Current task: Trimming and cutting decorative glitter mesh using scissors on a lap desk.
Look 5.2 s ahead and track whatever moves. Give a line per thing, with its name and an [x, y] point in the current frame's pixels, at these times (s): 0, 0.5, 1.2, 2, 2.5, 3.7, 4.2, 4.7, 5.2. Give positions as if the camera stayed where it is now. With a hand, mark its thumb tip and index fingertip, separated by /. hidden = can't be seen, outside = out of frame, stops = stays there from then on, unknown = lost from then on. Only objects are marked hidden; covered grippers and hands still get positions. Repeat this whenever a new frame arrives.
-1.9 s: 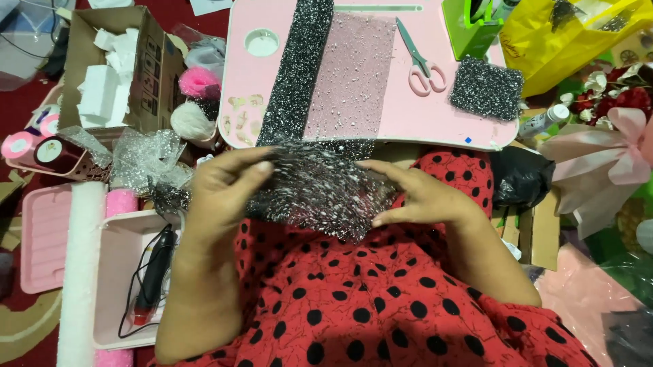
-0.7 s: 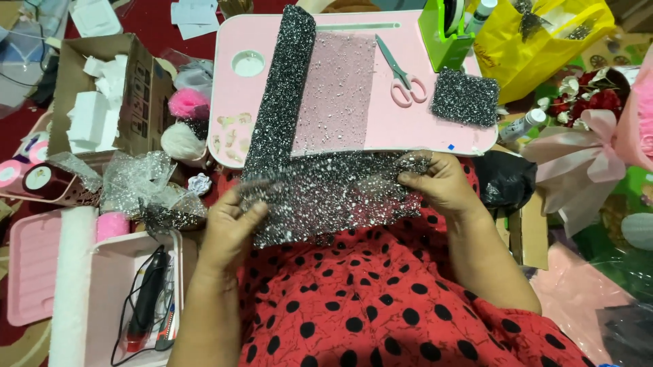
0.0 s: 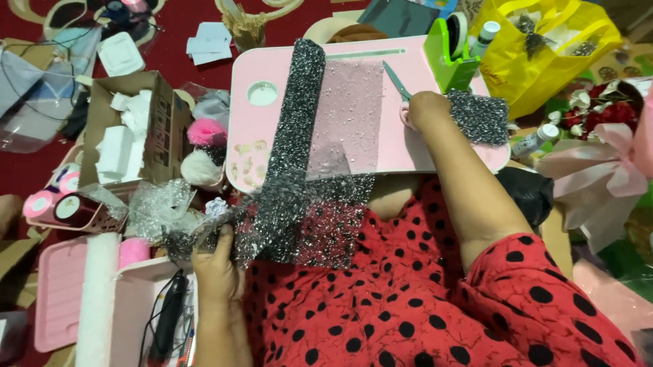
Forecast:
pink-handled scissors: [404, 93] [410, 98] [402, 203] [414, 209] [430, 212] [419, 204] [426, 203] [422, 194] [433, 196]
piece of black glitter mesh: [291, 209] [259, 173] [285, 155] [295, 180] [310, 183] [318, 187] [321, 184] stops
left hand: [228, 228]/[235, 235] [226, 219]/[237, 222] [240, 213]/[249, 216] [230, 216]/[235, 230] [244, 216]/[241, 240] [244, 220]/[240, 217] [250, 223]/[251, 221] [254, 224]/[252, 212] [255, 235]/[250, 221]
right hand: [403, 111]/[418, 110] [409, 110]/[411, 114] [476, 236]/[383, 225] [492, 244]/[392, 243] [504, 243]/[393, 243] [491, 225]/[403, 245] [487, 219]/[418, 241] [484, 212]/[411, 237] [471, 201]/[425, 232]

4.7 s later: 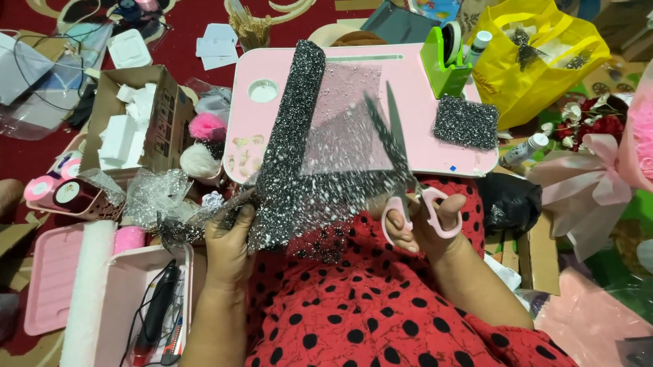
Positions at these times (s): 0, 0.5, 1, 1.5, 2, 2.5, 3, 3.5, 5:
pink-handled scissors: [405, 177] [412, 173] [409, 142] [380, 135] [380, 135] [380, 135] [380, 135] [380, 135] [384, 132]
piece of black glitter mesh: [318, 178] [318, 177] [297, 191] [315, 174] [355, 177] [323, 198] [320, 196] [325, 196] [285, 193]
left hand: [247, 208]/[246, 196] [247, 218]/[243, 204] [234, 201]/[236, 208] [247, 199]/[250, 212] [300, 206]/[304, 205] [298, 214]/[306, 211] [280, 198]/[304, 179] [301, 213]/[302, 223] [267, 219]/[280, 234]
right hand: [467, 201]/[397, 225] [453, 187]/[408, 215] [403, 158]/[408, 164] [374, 173]/[382, 149] [366, 208]/[370, 176] [352, 194]/[326, 188] [356, 193]/[327, 188] [357, 230]/[371, 151] [392, 147]/[409, 143]

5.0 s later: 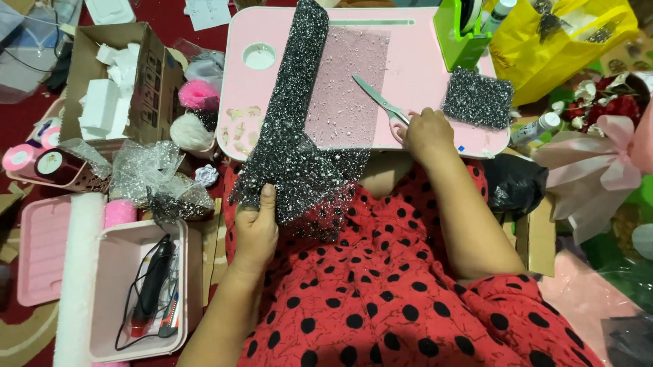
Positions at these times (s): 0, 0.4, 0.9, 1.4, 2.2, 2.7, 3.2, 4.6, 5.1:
pink-handled scissors: [392, 110] [397, 113] [425, 133] [344, 211] [352, 197] [353, 205] stops
piece of black glitter mesh: [286, 175] [267, 164] [244, 159] [240, 158] [267, 163] [267, 160] [282, 169] [289, 174] [296, 171]
left hand: [266, 202]/[280, 218] [263, 188]/[272, 198] [243, 169]/[260, 173] [225, 176]/[233, 169] [250, 185]/[260, 211] [251, 184]/[271, 223] [266, 200]/[282, 216] [270, 200]/[285, 215] [282, 200]/[287, 223]
right hand: [399, 127]/[417, 123] [405, 131]/[419, 128] [405, 172]/[396, 153] [365, 220]/[343, 246] [434, 227]/[348, 239] [414, 230]/[331, 241] [441, 238]/[338, 239] [404, 231]/[356, 242] [418, 229]/[351, 246]

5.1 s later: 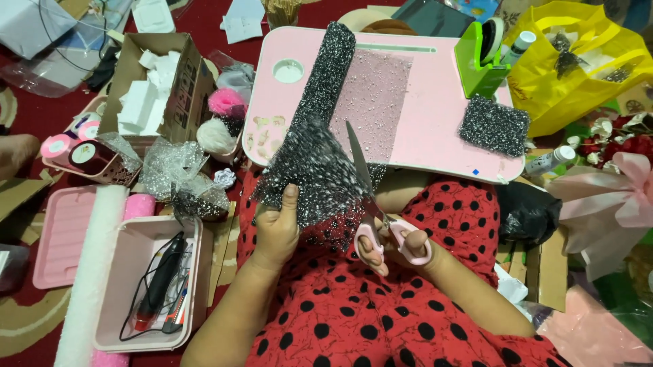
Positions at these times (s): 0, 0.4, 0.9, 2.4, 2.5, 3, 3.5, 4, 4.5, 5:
pink-handled scissors: [372, 204] [375, 200] [370, 197] [420, 145] [426, 144] [424, 144] stops
piece of black glitter mesh: [314, 175] [320, 182] [319, 181] [322, 188] [325, 188] [331, 192] [362, 199] [490, 128] stops
left hand: [299, 201]/[301, 224] [295, 204]/[303, 210] [297, 204]/[302, 217] [295, 206]/[305, 228] [295, 205]/[303, 231] [308, 207]/[312, 242] [345, 213]/[349, 241] [312, 203]/[310, 178] [305, 190]/[290, 161] [310, 204]/[284, 159]
right hand: [431, 236]/[364, 249] [428, 231]/[365, 244] [412, 229]/[368, 244] [418, 171]/[427, 167] [426, 167]/[440, 166] [422, 159]/[434, 150] [397, 196]/[400, 168] [515, 134]/[536, 123] [453, 136]/[475, 118] [454, 134]/[477, 120]

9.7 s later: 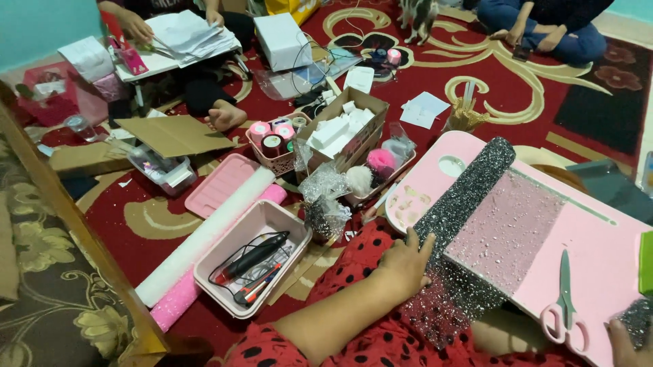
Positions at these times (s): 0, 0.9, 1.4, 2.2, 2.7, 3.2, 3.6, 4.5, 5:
roll of black glitter mesh: [457, 204] [457, 204] [453, 222] [464, 220] [463, 214] [456, 212] [467, 214] [475, 215] [463, 211]
left hand: [430, 283]/[432, 235] [438, 278]/[430, 229] [431, 273]/[414, 239] [439, 271]/[425, 248] [438, 265]/[438, 250] [424, 249]/[447, 258] [450, 283]/[420, 233] [470, 325]/[468, 271] [453, 303]/[443, 257]
right hand: [613, 321]/[634, 308] [622, 323]/outside [493, 328]/[496, 310] [520, 330]/[487, 329] [548, 336]/[562, 336] [551, 330]/[568, 326] [535, 328]/[557, 321] [501, 305]/[508, 288] [512, 304]/[515, 284]

